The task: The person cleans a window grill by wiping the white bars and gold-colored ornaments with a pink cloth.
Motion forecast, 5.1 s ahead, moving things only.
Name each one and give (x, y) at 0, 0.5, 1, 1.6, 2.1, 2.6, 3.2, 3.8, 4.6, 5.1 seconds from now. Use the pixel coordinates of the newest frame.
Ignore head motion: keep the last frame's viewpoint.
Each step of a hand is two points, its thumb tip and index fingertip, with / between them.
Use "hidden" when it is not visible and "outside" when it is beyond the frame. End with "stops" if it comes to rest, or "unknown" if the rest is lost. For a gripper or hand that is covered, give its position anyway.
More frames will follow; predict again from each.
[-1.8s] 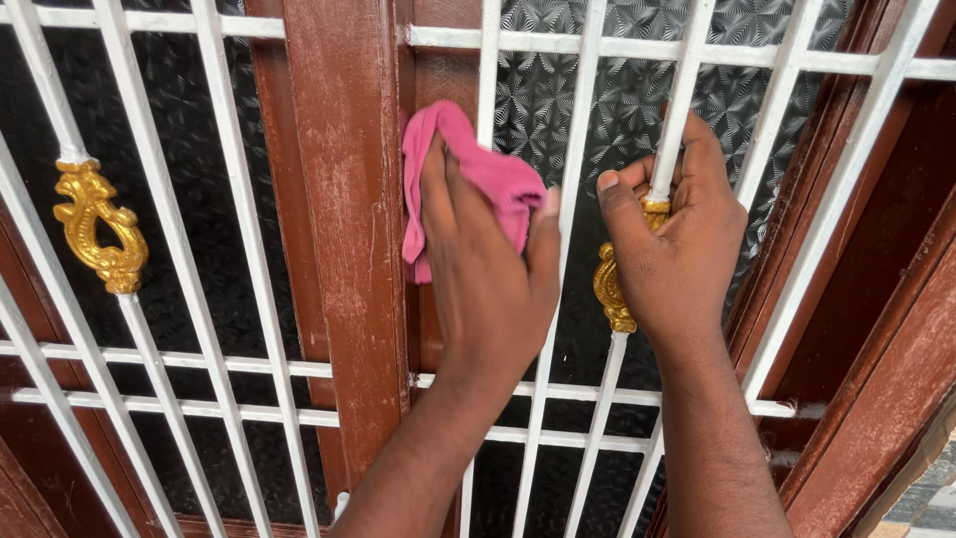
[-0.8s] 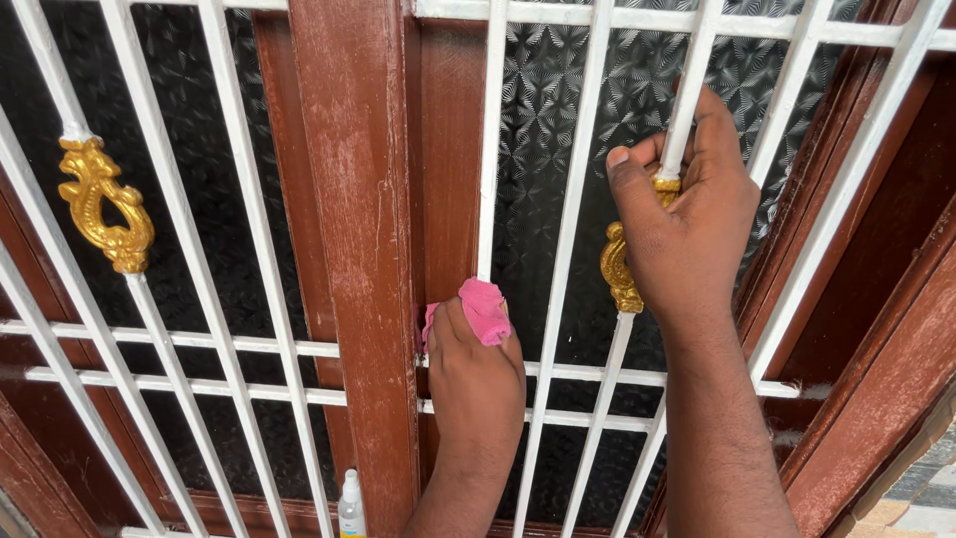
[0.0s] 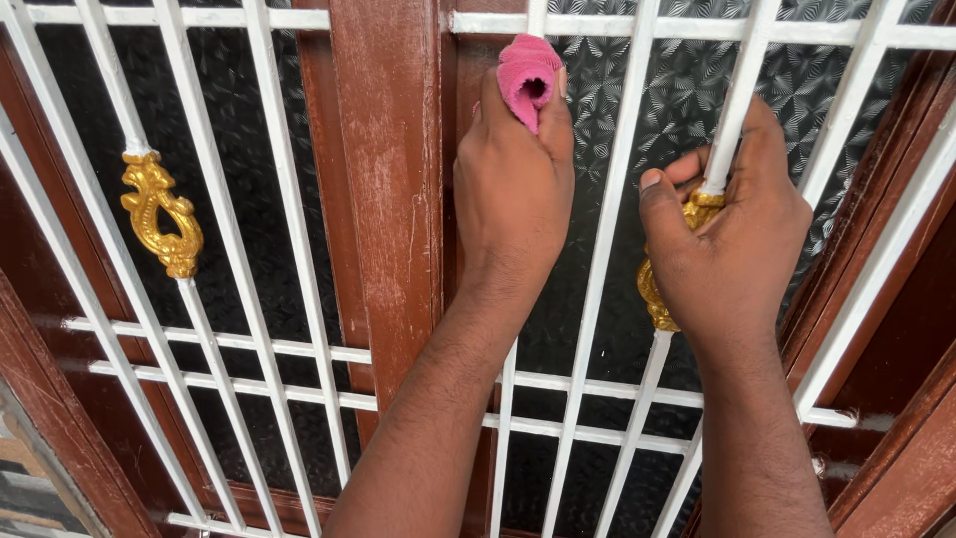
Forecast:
pink cloth: (529, 78) (513, 274) (506, 243) (516, 118) (500, 305) (508, 340) (497, 344) (871, 483) (917, 100) (820, 311)
left hand: (553, 99)/(521, 88) (533, 282)/(486, 250) (528, 287)/(482, 220) (534, 167)/(496, 108) (493, 331)/(494, 318) (516, 378)/(489, 351) (529, 383)/(499, 335) (874, 515)/outside (539, 273)/(525, 239) (520, 271)/(528, 241)
right hand: (658, 178)/(720, 103) (651, 181)/(725, 96) (654, 180)/(742, 82) (646, 187)/(725, 94) (649, 182)/(722, 101) (651, 188)/(729, 107) (663, 271)/(757, 179) (849, 477)/(887, 448) (931, 112)/outside (801, 338)/(892, 298)

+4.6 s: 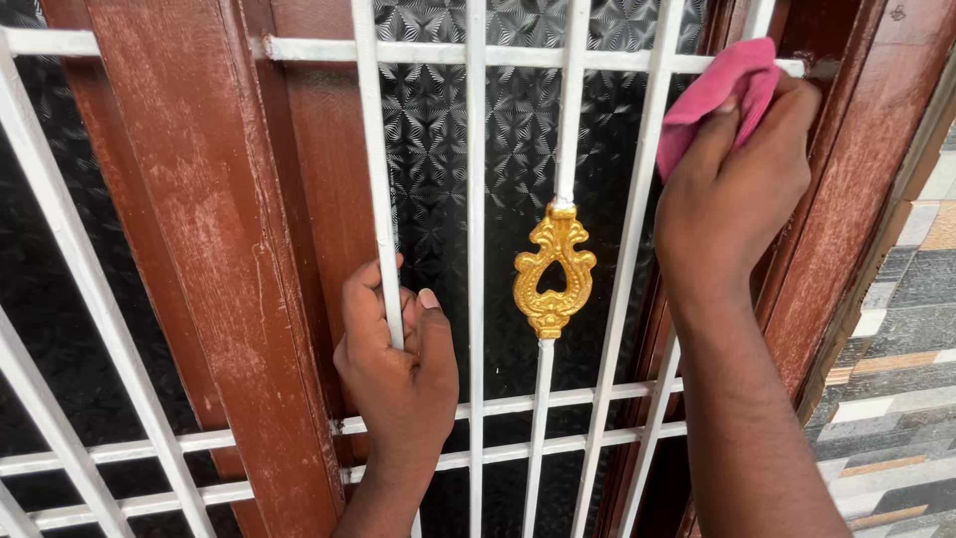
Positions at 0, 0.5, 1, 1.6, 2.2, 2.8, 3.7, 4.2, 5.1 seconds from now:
pink cloth: (717, 102) (675, 286) (685, 276) (712, 201) (673, 398) (638, 187) (631, 400) (575, 326) (576, 152)
left hand: (427, 296)/(406, 262) (406, 297)/(410, 263) (420, 299)/(410, 262) (426, 309)/(405, 266) (435, 316)/(407, 263) (435, 323)/(405, 268) (429, 319)/(397, 262) (438, 326)/(407, 266) (439, 325)/(406, 260)
right hand: (728, 112)/(761, 84) (664, 312)/(723, 267) (682, 300)/(705, 237) (708, 200)/(729, 201) (677, 365)/(698, 334) (653, 185)/(648, 158) (590, 350)/(639, 309) (519, 360)/(595, 298) (549, 138)/(633, 62)

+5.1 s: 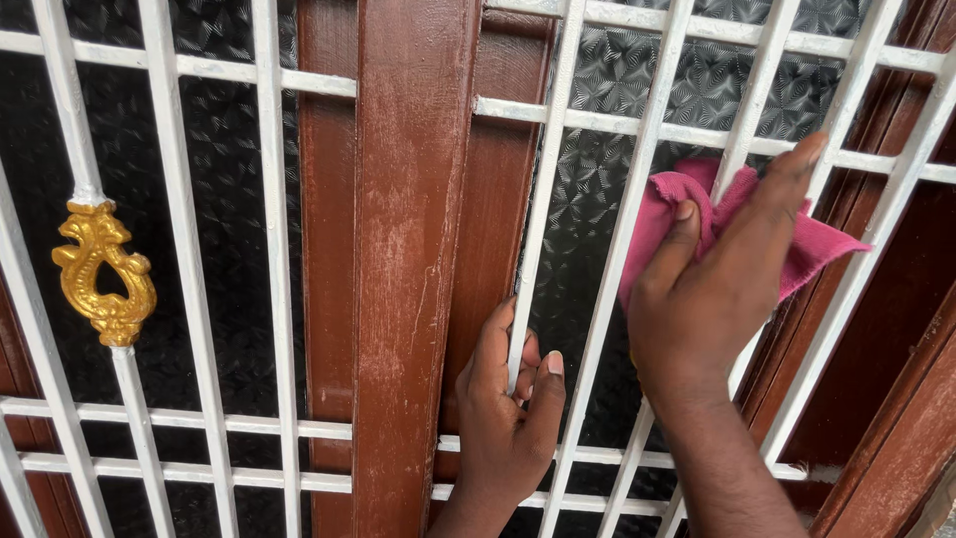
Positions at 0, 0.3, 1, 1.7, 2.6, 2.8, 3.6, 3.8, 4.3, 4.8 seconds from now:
pink cloth: (724, 224) (699, 273) (671, 429) (706, 208) (706, 333) (653, 406) (658, 393) (642, 445) (613, 537) (791, 480)
right hand: (696, 206)/(806, 153) (679, 281)/(754, 221) (685, 466)/(690, 398) (701, 188)/(722, 190) (684, 406)/(685, 348) (629, 466)/(639, 410) (632, 450)/(645, 389) (623, 497)/(620, 442) outside/(607, 524) (758, 487)/(787, 448)

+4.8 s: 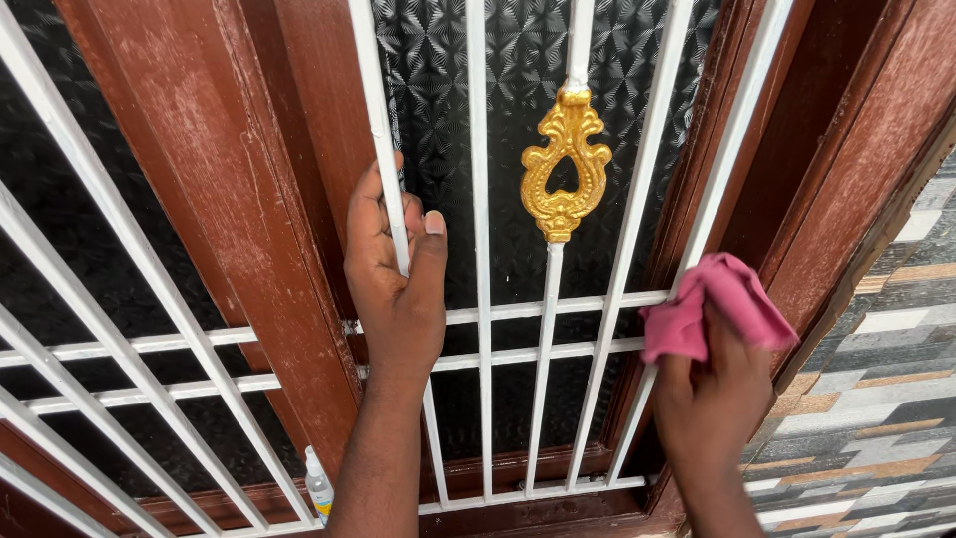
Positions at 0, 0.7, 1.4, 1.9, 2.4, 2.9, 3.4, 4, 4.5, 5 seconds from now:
pink cloth: (714, 306) (697, 318) (683, 347) (691, 338) (677, 334) (692, 338) (687, 341) (645, 283) (647, 309) (635, 389)
right hand: (683, 320)/(711, 275) (663, 316)/(686, 325) (658, 351)/(670, 351) (655, 346)/(682, 332) (656, 332)/(661, 324) (653, 340)/(669, 330) (674, 335)/(685, 322) (624, 328)/(630, 281) (626, 318)/(630, 295) (604, 394)/(634, 366)

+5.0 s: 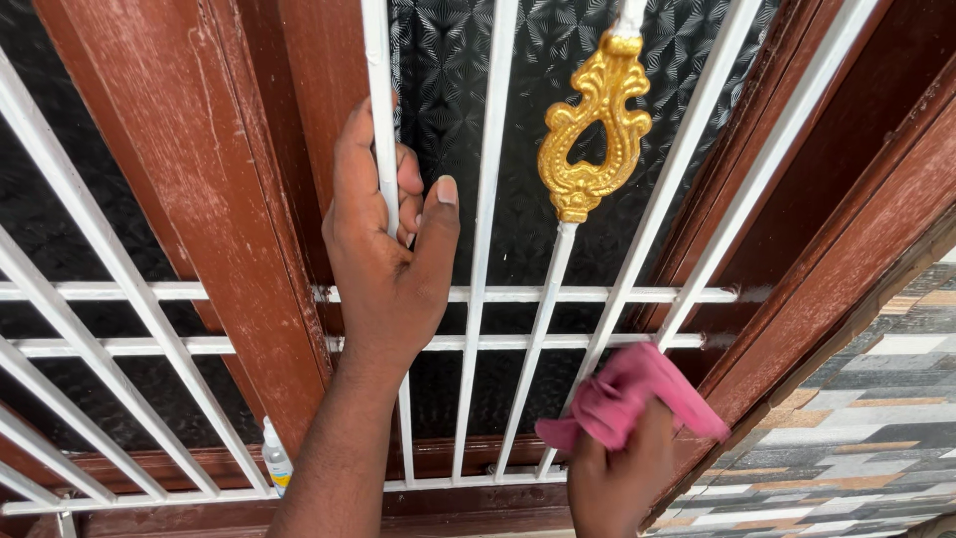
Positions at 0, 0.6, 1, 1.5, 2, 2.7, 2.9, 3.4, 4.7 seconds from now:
pink cloth: (630, 396) (613, 346) (625, 347) (649, 410) (668, 390) (757, 397) (693, 421) (610, 396) (536, 378)
right hand: (596, 398)/(633, 371) (609, 357)/(610, 323) (611, 346)/(624, 324) (639, 412)/(684, 362) (658, 378)/(689, 358) (750, 383)/(783, 340) (725, 411)/(739, 387) (584, 428)/(652, 347) (587, 304)/(600, 303)

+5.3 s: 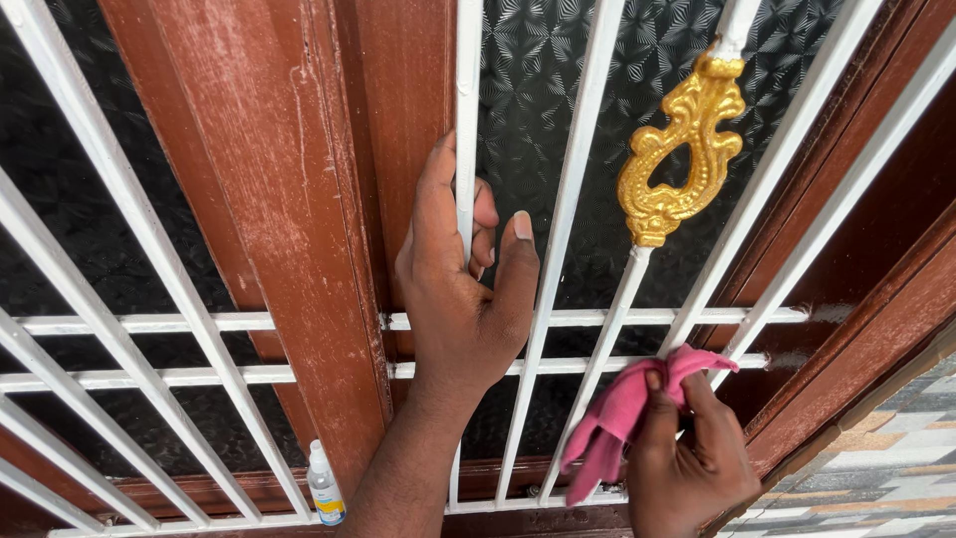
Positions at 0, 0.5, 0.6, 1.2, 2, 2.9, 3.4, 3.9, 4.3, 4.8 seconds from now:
pink cloth: (630, 403) (614, 359) (610, 369) (618, 375) (608, 399) (592, 376) (617, 440) (874, 519) (583, 414) (579, 395)
left hand: (518, 220)/(464, 144) (520, 226)/(468, 148) (518, 224)/(466, 151) (522, 215)/(475, 147) (523, 214)/(477, 139) (527, 214)/(477, 136) (527, 218)/(479, 137) (526, 215)/(473, 125) (527, 219)/(474, 128) (522, 224)/(470, 137)
right hand: (665, 374)/(687, 363) (638, 356)/(642, 292) (636, 337)/(640, 307) (654, 331)/(643, 293) (638, 384)/(630, 339) (618, 382)/(613, 345) (652, 424)/(638, 395) (929, 462)/outside (641, 341)/(659, 343) (588, 367)/(639, 356)

